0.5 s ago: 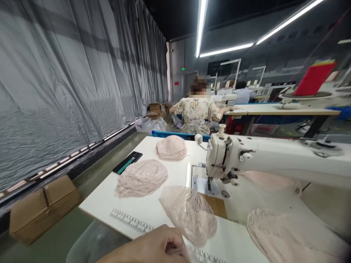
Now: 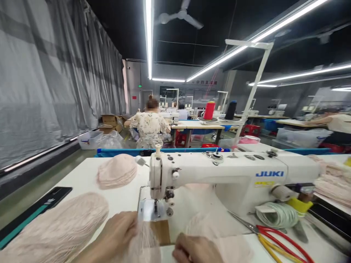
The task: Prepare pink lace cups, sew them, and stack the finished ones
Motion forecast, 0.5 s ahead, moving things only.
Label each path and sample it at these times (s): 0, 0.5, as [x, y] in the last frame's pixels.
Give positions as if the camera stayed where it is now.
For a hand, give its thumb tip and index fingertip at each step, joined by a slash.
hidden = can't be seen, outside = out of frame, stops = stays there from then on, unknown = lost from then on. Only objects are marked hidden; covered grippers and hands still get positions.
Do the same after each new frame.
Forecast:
pink lace piece: [140, 245] [132, 234]
left hand: [130, 226]/[134, 228] [218, 262]/[211, 223]
right hand: [180, 240]/[179, 247] [211, 210]/[215, 221]

